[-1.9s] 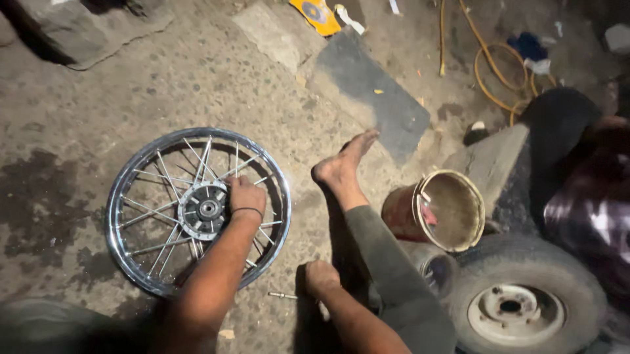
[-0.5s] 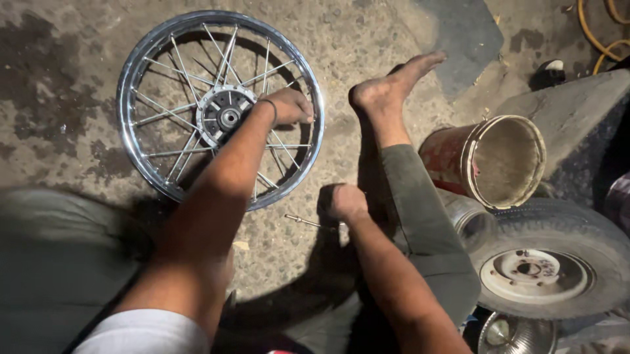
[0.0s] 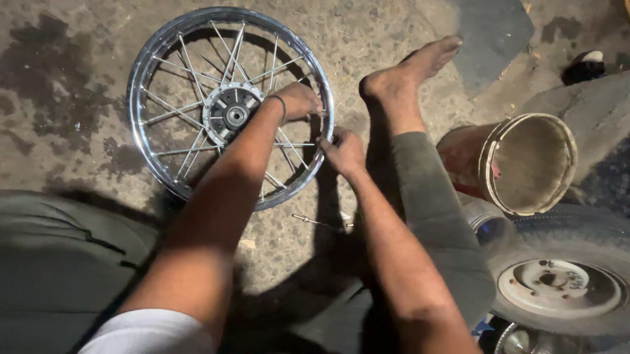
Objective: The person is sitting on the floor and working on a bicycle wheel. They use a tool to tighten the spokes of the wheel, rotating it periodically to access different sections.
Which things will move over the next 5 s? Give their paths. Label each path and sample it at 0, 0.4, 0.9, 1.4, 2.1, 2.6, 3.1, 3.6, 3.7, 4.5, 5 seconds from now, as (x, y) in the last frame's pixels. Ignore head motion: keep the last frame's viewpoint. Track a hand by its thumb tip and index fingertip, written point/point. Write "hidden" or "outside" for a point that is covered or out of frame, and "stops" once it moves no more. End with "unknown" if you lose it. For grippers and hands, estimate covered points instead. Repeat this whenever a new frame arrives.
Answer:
left hand: (325, 111)/(325, 113) (321, 111)/(316, 108) (325, 109)/(319, 107) (323, 112)/(317, 108) (318, 115)/(312, 114) stops
right hand: (320, 140)/(329, 138) (336, 132)/(337, 131) (336, 117)/(332, 114) (335, 118)/(330, 116) (330, 113)/(330, 119) (331, 112)/(331, 127) (330, 110)/(327, 119) (325, 103)/(323, 113) stops

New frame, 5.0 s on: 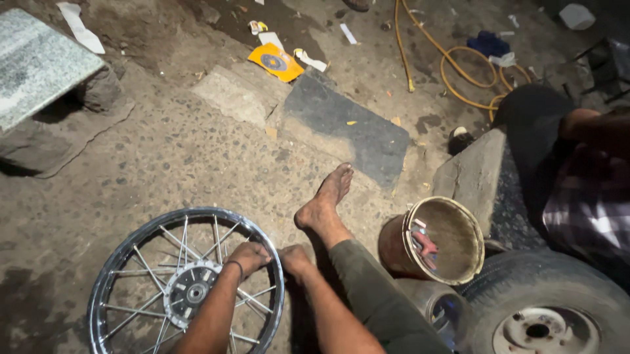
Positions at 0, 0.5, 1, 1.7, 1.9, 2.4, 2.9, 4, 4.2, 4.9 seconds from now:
left hand: (269, 260)/(266, 261) (268, 258)/(266, 259) (271, 245)/(266, 248) (263, 233)/(260, 237) (262, 233)/(262, 235) (261, 240)/(264, 238) (259, 245)/(261, 243) (256, 242)/(260, 241) stops
right hand: (271, 250)/(273, 261) (269, 250)/(270, 259) (313, 305)/(326, 308) (325, 340)/(329, 348) (334, 327)/(331, 339) (310, 304)/(315, 310) (283, 219)/(282, 216) (275, 226)/(276, 227) (291, 210)/(295, 218) (301, 260)/(305, 255)

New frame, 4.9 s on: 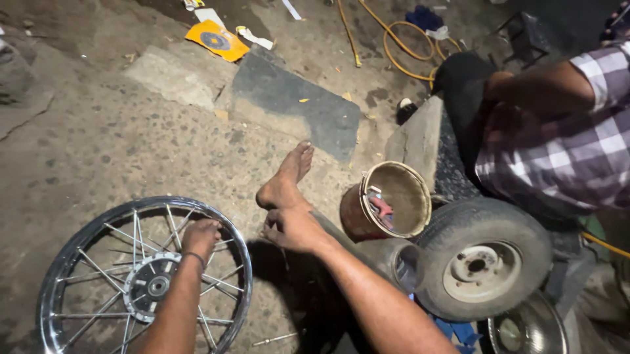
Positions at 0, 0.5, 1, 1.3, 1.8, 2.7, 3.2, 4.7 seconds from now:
chrome spoked wheel: (148, 287) (148, 287) (148, 294) (148, 289) (149, 291) (159, 285) (60, 233) (153, 291)
left hand: (218, 222)/(221, 225) (219, 224)/(218, 224) (218, 224)/(218, 225) (217, 220)/(222, 222) (218, 222)/(221, 222) (221, 345)/(223, 337) (57, 191)/(38, 180) (169, 311)/(160, 318)
right hand: (265, 231)/(269, 227) (267, 234)/(269, 229) (269, 232)/(272, 227) (270, 229)/(273, 227) (270, 230)/(272, 223) (274, 233)/(281, 222) (274, 226)/(283, 217) (146, 322)/(156, 310)

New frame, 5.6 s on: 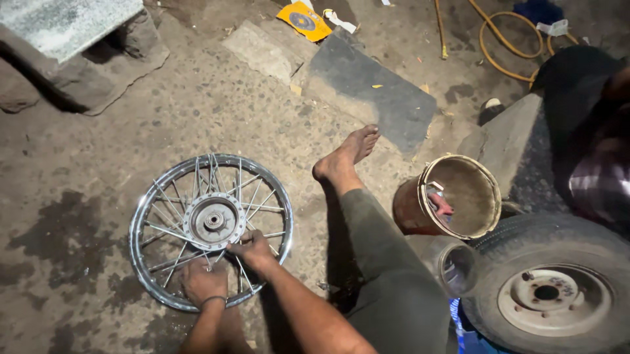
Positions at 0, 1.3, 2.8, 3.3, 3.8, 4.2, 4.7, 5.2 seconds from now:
left hand: (218, 262)/(208, 262) (210, 271)/(207, 263) (236, 271)/(241, 273) (159, 266)/(155, 273) (241, 248)/(245, 260) (242, 250)/(244, 254) (243, 251)/(245, 254) (224, 258)/(214, 255)
right hand: (227, 247)/(239, 239) (232, 262)/(236, 266) (232, 265)/(237, 266) (230, 261)/(233, 265) (234, 248)/(233, 259) (258, 230)/(265, 215) (257, 232)/(264, 226) (245, 263)/(256, 259)

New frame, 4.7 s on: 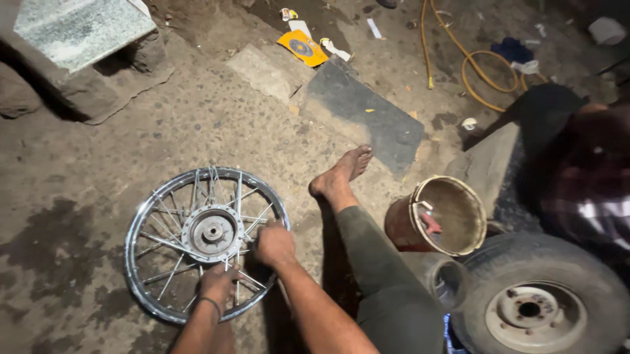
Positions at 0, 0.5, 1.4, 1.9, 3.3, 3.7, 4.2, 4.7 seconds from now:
left hand: (237, 265)/(239, 269) (218, 273)/(207, 270) (205, 298)/(201, 292) (187, 271)/(186, 272) (258, 270)/(256, 273) (274, 279)/(266, 279) (273, 294)/(269, 279) (273, 290)/(261, 281)
right hand: (253, 245)/(260, 241) (240, 277)/(250, 273) (241, 280)/(251, 274) (247, 282)/(255, 276) (295, 273)/(292, 275) (294, 274)/(292, 273) (280, 286)/(279, 281) (288, 276)/(286, 274)

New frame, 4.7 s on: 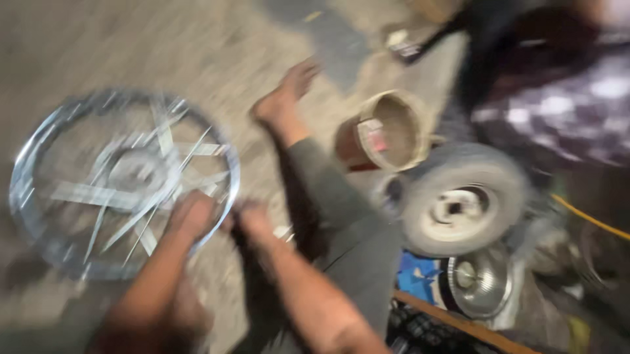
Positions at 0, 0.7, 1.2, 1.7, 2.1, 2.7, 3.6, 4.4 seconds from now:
chrome spoked wheel: (126, 184) (125, 183) (124, 185) (125, 182) (128, 185) (127, 182) (128, 179) (113, 195)
left hand: (225, 222)/(209, 214) (224, 218)/(217, 210) (216, 215)/(216, 210) (211, 210)/(210, 210) (196, 213)/(201, 194) (186, 206)/(176, 204) (194, 216)/(190, 224) (229, 180)/(216, 165)
right hand: (238, 207)/(236, 204) (228, 203)/(228, 203) (239, 208)/(242, 206) (263, 225)/(267, 218) (259, 227)/(261, 224) (287, 205)/(286, 209) (245, 202)/(259, 195) (355, 255)/(381, 223)

